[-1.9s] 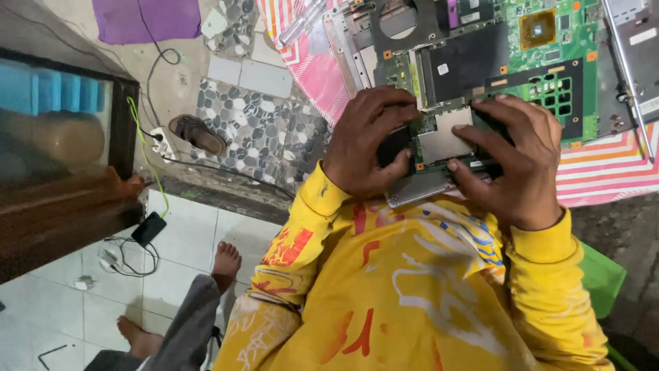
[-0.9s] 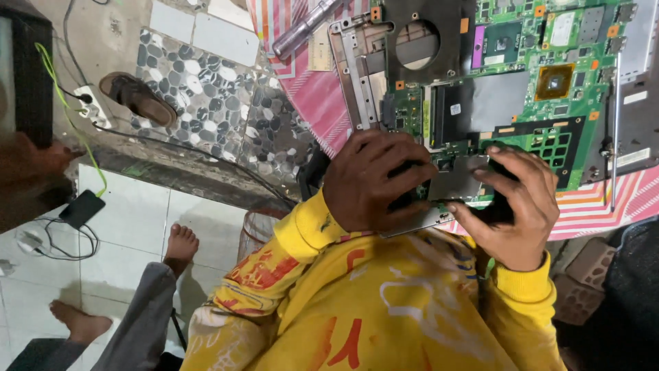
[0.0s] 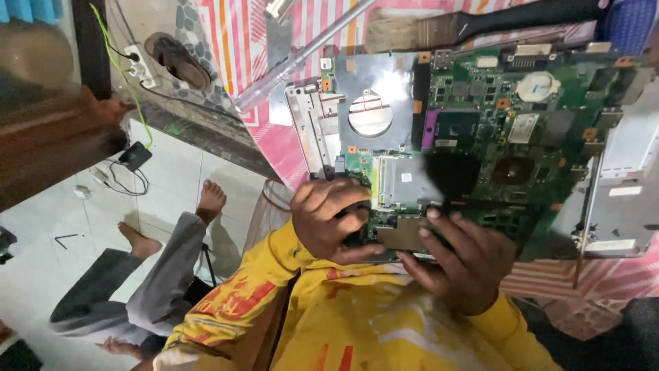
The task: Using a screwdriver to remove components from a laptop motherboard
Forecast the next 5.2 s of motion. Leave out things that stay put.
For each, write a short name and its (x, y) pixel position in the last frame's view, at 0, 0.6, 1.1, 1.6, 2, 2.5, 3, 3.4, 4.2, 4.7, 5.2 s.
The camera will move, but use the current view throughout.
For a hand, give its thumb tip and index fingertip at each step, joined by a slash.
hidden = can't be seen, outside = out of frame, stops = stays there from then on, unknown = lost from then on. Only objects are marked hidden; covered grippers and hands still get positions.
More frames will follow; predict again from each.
square silver metal card slot cover: (402, 235) (394, 228) (390, 232) (386, 229) (384, 242) (382, 257) (383, 260) (385, 259) (393, 255) (394, 259) (399, 276)
left hand: (387, 243)/(365, 214) (380, 236)/(355, 215) (378, 235)/(353, 221) (378, 245)/(365, 222) (377, 264)/(370, 231) (374, 276)/(382, 255) (375, 276)/(381, 258) (378, 277)/(381, 260) (384, 276)/(397, 253) (383, 281)/(396, 258) (388, 290)/(403, 274)
right hand: (403, 247)/(425, 229) (400, 245)/(414, 230) (401, 253)/(414, 244) (408, 251)/(405, 251) (447, 265)/(448, 274) (431, 264)/(438, 263) (429, 272)/(429, 270) (429, 269)/(432, 270) (434, 265)/(437, 272) (448, 269)/(441, 279) (498, 336)/(515, 340)

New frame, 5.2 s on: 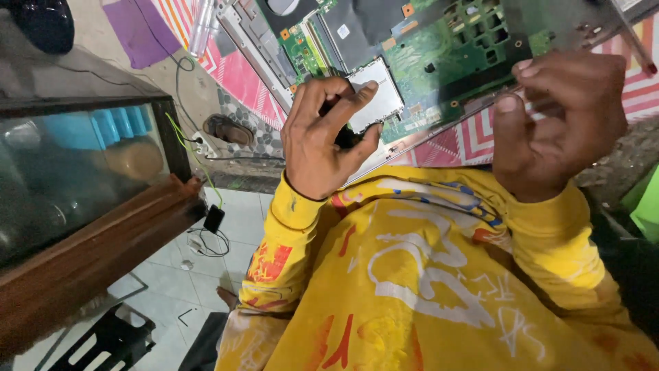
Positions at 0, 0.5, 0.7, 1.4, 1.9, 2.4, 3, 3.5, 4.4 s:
square silver metal card slot cover: (374, 97) (369, 99) (375, 106) (355, 101) (372, 82) (339, 99) (356, 115) (366, 125) (352, 87)
left hand: (377, 126)/(372, 87) (382, 132)/(356, 85) (392, 131)/(355, 97) (377, 124)/(338, 70) (394, 99)/(360, 47) (367, 119)/(316, 71) (383, 132)/(337, 64) (397, 139)/(340, 70) (323, 84)/(322, 68)
right hand: (509, 90)/(527, 76) (452, 111)/(462, 100) (400, 139)/(411, 94) (402, 102)/(402, 44) (462, 72)/(477, 64) (498, 85)/(507, 95) (408, 137)/(412, 126) (407, 148)/(404, 132) (383, 104)/(386, 85)

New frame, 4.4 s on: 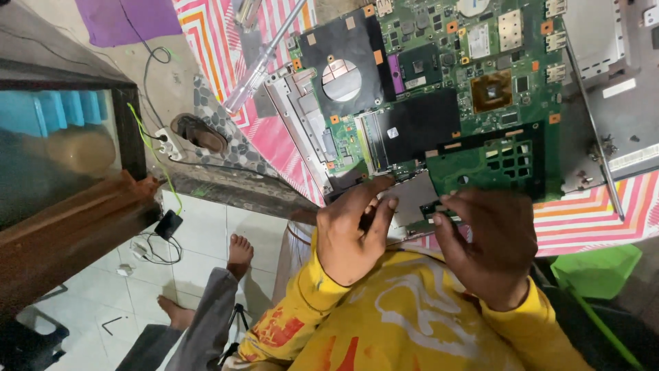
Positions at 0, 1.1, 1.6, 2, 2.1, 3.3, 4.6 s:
left hand: (392, 198)/(391, 180) (399, 194)/(401, 177) (396, 195)/(394, 177) (403, 198)/(399, 185) (405, 198)/(400, 186) (394, 198)/(395, 185) (391, 206)/(377, 184)
right hand: (433, 215)/(440, 201) (466, 207)/(463, 205) (496, 224)/(507, 219) (501, 230)/(512, 227) (503, 230)/(512, 227) (450, 212)/(455, 208) (451, 220)/(454, 217)

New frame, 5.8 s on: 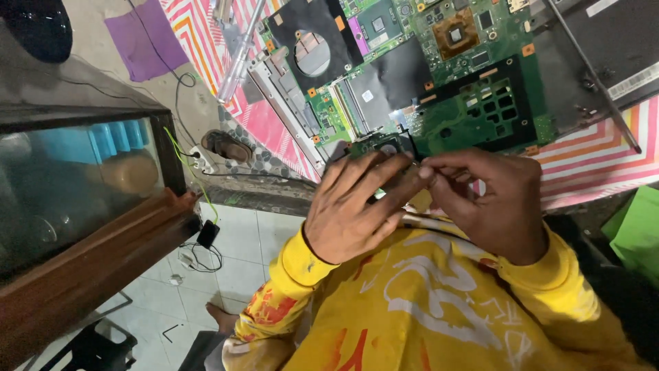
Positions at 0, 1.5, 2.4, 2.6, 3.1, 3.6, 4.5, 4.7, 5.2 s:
square silver metal card slot cover: (414, 196) (392, 153) (395, 147) (395, 148) (398, 148) (397, 148) (397, 162) (394, 164) (394, 168)
left hand: (404, 208)/(421, 168) (406, 176)/(384, 126) (407, 172)/(388, 123) (408, 171)/(389, 125) (411, 171)/(392, 124) (410, 170)/(389, 125) (411, 183)/(393, 137) (408, 186)/(391, 140) (414, 188)/(386, 143)
right hand: (431, 178)/(431, 165) (469, 156)/(482, 152) (470, 152)/(484, 150) (469, 153)/(485, 152) (469, 153)/(485, 152) (466, 153)/(481, 151) (473, 166)/(470, 162) (472, 177)/(471, 172) (474, 187)/(475, 186)

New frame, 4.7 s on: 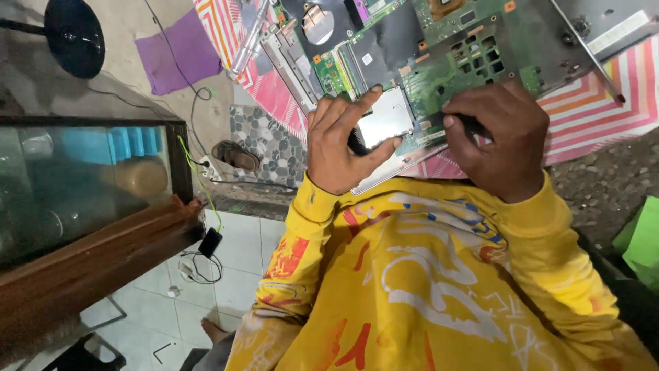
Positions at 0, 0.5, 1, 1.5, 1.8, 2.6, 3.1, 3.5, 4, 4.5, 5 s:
square silver metal card slot cover: (383, 116) (383, 119) (384, 116) (386, 114) (392, 113) (399, 95) (396, 98) (395, 102) (395, 104) (378, 93) (366, 99)
left hand: (397, 140)/(379, 90) (401, 140)/(375, 93) (402, 138)/(379, 90) (400, 141)/(384, 83) (404, 141)/(389, 87) (411, 123)/(395, 73) (406, 123)/(390, 78) (405, 127)/(390, 80) (402, 127)/(388, 82) (384, 109)/(371, 76) (370, 110)/(360, 84)
right hand: (451, 120)/(449, 112) (453, 127)/(453, 121) (451, 127)/(453, 123) (452, 126)/(456, 122) (446, 133)/(447, 123) (497, 86)/(494, 88) (479, 102)/(490, 97) (479, 105)/(491, 97) (476, 113)/(484, 104) (452, 129)/(459, 113) (459, 145)/(456, 126)

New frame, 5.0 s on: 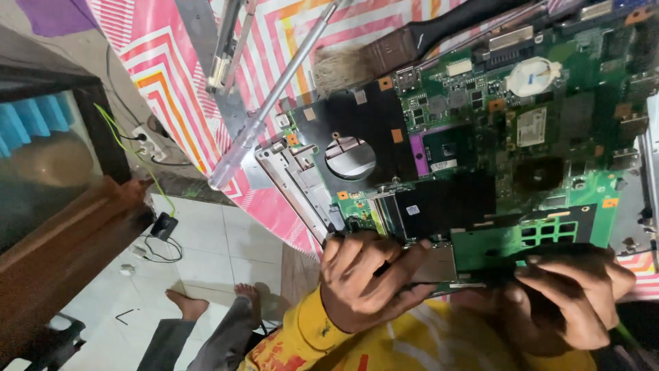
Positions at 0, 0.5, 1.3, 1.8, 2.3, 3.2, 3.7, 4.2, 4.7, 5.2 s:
square silver metal card slot cover: (430, 265) (425, 263) (430, 262) (420, 265) (417, 268) (415, 268) (419, 265) (430, 264) (432, 264) (446, 275)
left hand: (431, 273)/(424, 242) (432, 272)/(410, 251) (433, 278)/(402, 253) (430, 278)/(399, 253) (426, 291)/(394, 255) (416, 284)/(397, 263) (418, 279)/(400, 258) (420, 274)/(418, 254) (425, 277)/(422, 252) (454, 292)/(441, 259)
right hand: (514, 284)/(522, 275) (517, 294)/(517, 276) (505, 285)/(516, 275) (441, 268)/(448, 253) (444, 264)/(449, 258) (432, 268)/(441, 264) (441, 272)/(451, 260) (463, 269)/(465, 262) (460, 270)/(462, 260) (529, 286)/(533, 295)

